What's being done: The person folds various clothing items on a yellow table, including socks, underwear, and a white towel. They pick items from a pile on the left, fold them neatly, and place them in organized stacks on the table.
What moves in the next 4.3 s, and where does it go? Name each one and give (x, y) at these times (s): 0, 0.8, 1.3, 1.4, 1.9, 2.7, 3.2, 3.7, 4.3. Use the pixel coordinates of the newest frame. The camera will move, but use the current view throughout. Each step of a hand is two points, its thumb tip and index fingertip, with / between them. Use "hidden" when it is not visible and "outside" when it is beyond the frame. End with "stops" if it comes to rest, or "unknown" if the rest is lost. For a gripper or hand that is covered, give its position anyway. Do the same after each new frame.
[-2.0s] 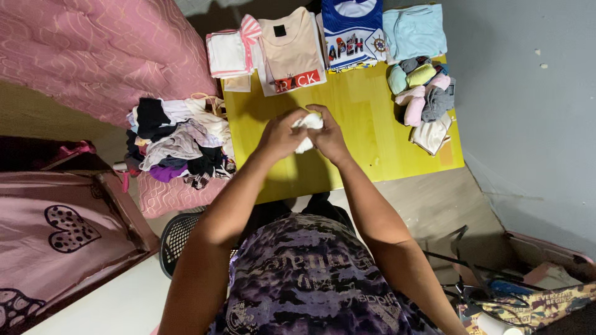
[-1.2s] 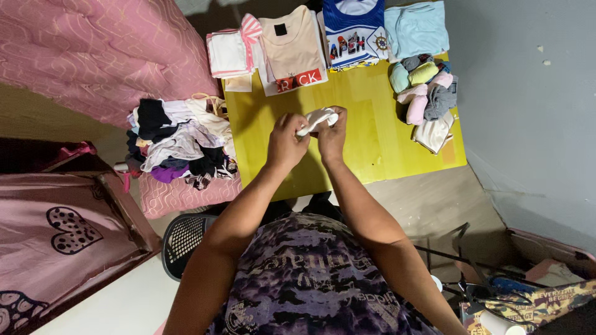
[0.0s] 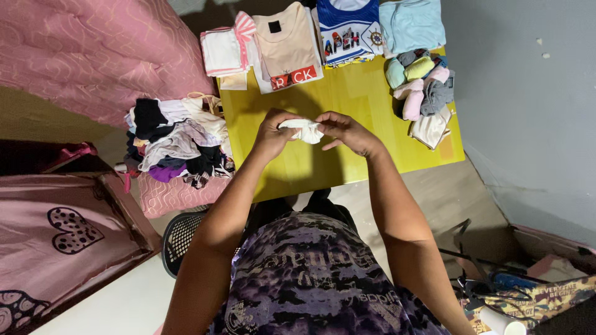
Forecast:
white rolled socks: (303, 129) (307, 124) (339, 133) (346, 140) (446, 84) (442, 79) stops
left hand: (299, 128)/(300, 120) (301, 117)/(305, 112) (346, 129)/(344, 122) (356, 130)/(353, 124) (379, 130)/(376, 122) (327, 114)/(324, 106) (200, 139)/(198, 134) (162, 141)/(151, 136) (144, 128)/(124, 125)
right hand: (321, 127)/(315, 122) (323, 124)/(328, 120) (353, 135)/(360, 120) (362, 139)/(363, 129) (453, 88)/(466, 86) (389, 91)/(401, 73) (242, 130)/(237, 115) (202, 142)/(194, 132) (213, 137)/(209, 129)

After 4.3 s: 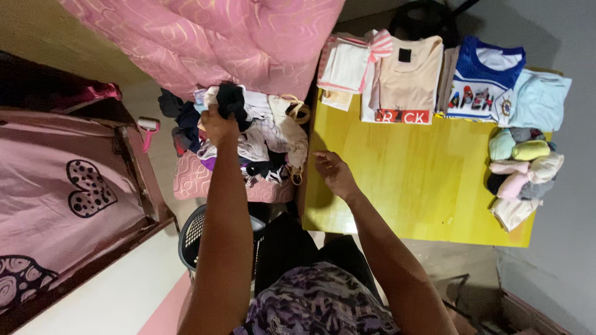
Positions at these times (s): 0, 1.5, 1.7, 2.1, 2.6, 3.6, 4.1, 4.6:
black ankle sock: (230, 99) (392, 188) (375, 176) (372, 179) (376, 171) (376, 176) (376, 176) (367, 172)
black ankle sock: (235, 107) (391, 203) (392, 196) (387, 201) (403, 195) (419, 198) (420, 190) (419, 191)
left hand: (233, 115)/(215, 105) (392, 186)/(385, 183) (380, 182)/(370, 178) (379, 177)/(369, 172) (400, 198)/(394, 178) (385, 196)/(386, 190) (384, 200)/(391, 188) (352, 168)/(346, 159)
right hand: (318, 165)/(316, 155) (421, 205)/(415, 202) (418, 199)/(417, 192) (394, 203)/(413, 191) (415, 199)/(418, 194) (448, 209)/(447, 200) (441, 204)/(452, 194) (400, 217)/(403, 198)

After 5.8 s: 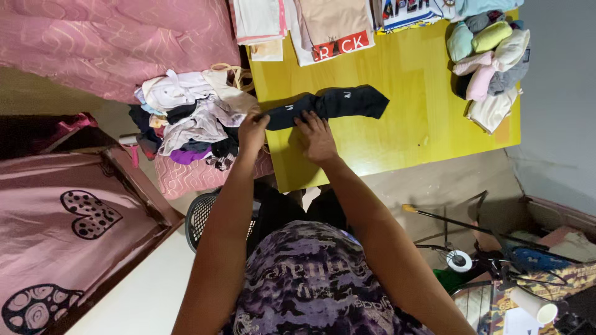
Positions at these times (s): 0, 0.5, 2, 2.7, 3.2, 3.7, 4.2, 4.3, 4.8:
black ankle sock: (290, 113) (286, 111) (338, 104) (343, 106) (340, 104) (340, 104) (333, 96) (333, 93) (332, 90)
black ankle sock: (353, 101) (353, 101) (352, 99) (346, 101) (341, 100) (341, 99) (334, 92) stops
left hand: (269, 116)/(264, 114) (286, 111)/(283, 110) (316, 104)/(307, 101) (342, 146)/(345, 140) (333, 138)/(336, 122) (331, 129)/(329, 122) (331, 116)/(324, 105) (330, 110)/(321, 103) (327, 87)/(326, 78)
right hand: (299, 142)/(297, 118) (313, 132)/(313, 110) (349, 114)/(351, 98) (352, 106)/(353, 104) (338, 140)/(341, 132) (345, 133)/(347, 117) (341, 112)/(343, 104) (344, 113)/(345, 94) (339, 103)/(339, 94)

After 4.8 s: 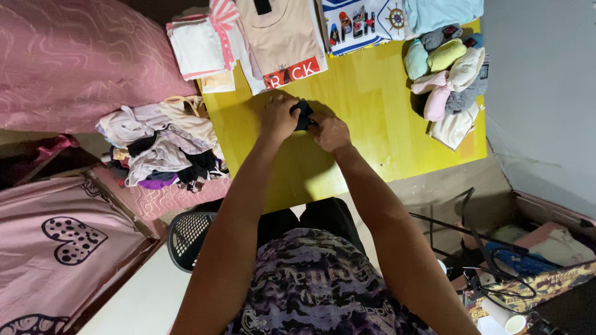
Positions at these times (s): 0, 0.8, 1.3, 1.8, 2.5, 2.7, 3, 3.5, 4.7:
black ankle sock: (302, 114) (306, 116) (300, 134) (280, 146) (275, 140) (281, 140) (286, 151) (292, 142) (399, 89)
black ankle sock: (302, 114) (306, 116) (300, 134) (280, 146) (275, 140) (281, 140) (286, 151) (292, 142) (399, 89)
left hand: (297, 110)/(295, 101) (301, 115)/(300, 109) (299, 140)/(295, 122) (271, 146)/(277, 131) (270, 144)/(269, 131) (272, 148)/(272, 136) (278, 160)/(282, 146) (282, 156)/(279, 136) (348, 149)/(345, 137)
right hand: (310, 127)/(310, 117) (308, 124)/(311, 115) (317, 118)/(309, 120) (292, 145)/(284, 146) (283, 139)/(285, 140) (281, 140)/(284, 134) (280, 150)/(280, 142) (288, 151)/(294, 133) (400, 94)/(409, 94)

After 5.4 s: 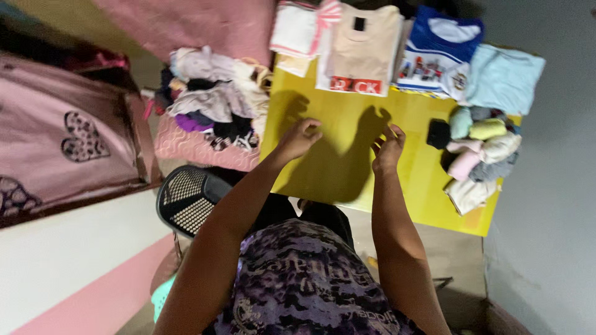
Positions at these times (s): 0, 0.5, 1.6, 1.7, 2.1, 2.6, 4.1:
white bra: (207, 65) (207, 65) (207, 65) (207, 65) (204, 56) (194, 25) (348, 125)
left hand: (320, 134)/(318, 124) (235, 124)/(233, 117) (220, 92)/(218, 82) (222, 87)/(216, 74) (203, 53)/(203, 41) (173, 16)/outside (344, 117)/(350, 110)
right hand: (386, 130)/(390, 129) (274, 125)/(274, 115) (262, 118)/(263, 114) (264, 119)/(266, 115) (275, 121)/(276, 116) (247, 105)/(261, 69) (371, 127)/(382, 117)

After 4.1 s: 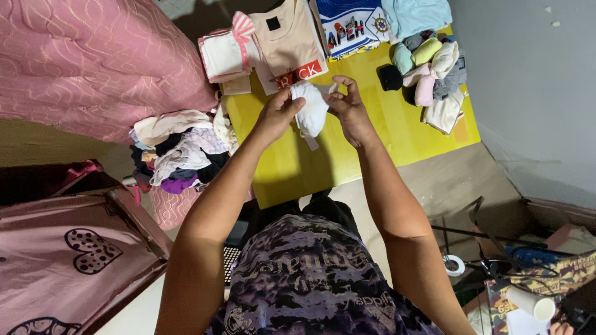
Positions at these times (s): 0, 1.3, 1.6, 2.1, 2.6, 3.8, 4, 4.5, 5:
white bra: (310, 107) (315, 104) (316, 114) (317, 94) (301, 106) (314, 110) (313, 123) (354, 133) (444, 130)
left hand: (303, 102)/(305, 93) (316, 80)/(312, 84) (317, 84)/(309, 88) (321, 124)/(310, 105) (279, 105)/(290, 96) (277, 119)/(284, 112) (294, 112)/(301, 109) (345, 113)/(348, 113) (437, 108)/(431, 111)
right hand: (329, 97)/(333, 83) (325, 102)/(322, 100) (320, 99)/(313, 97) (333, 82)/(322, 74) (321, 105)/(312, 102) (323, 110)/(319, 103) (320, 121)/(315, 116) (371, 129)/(364, 119) (463, 124)/(460, 117)

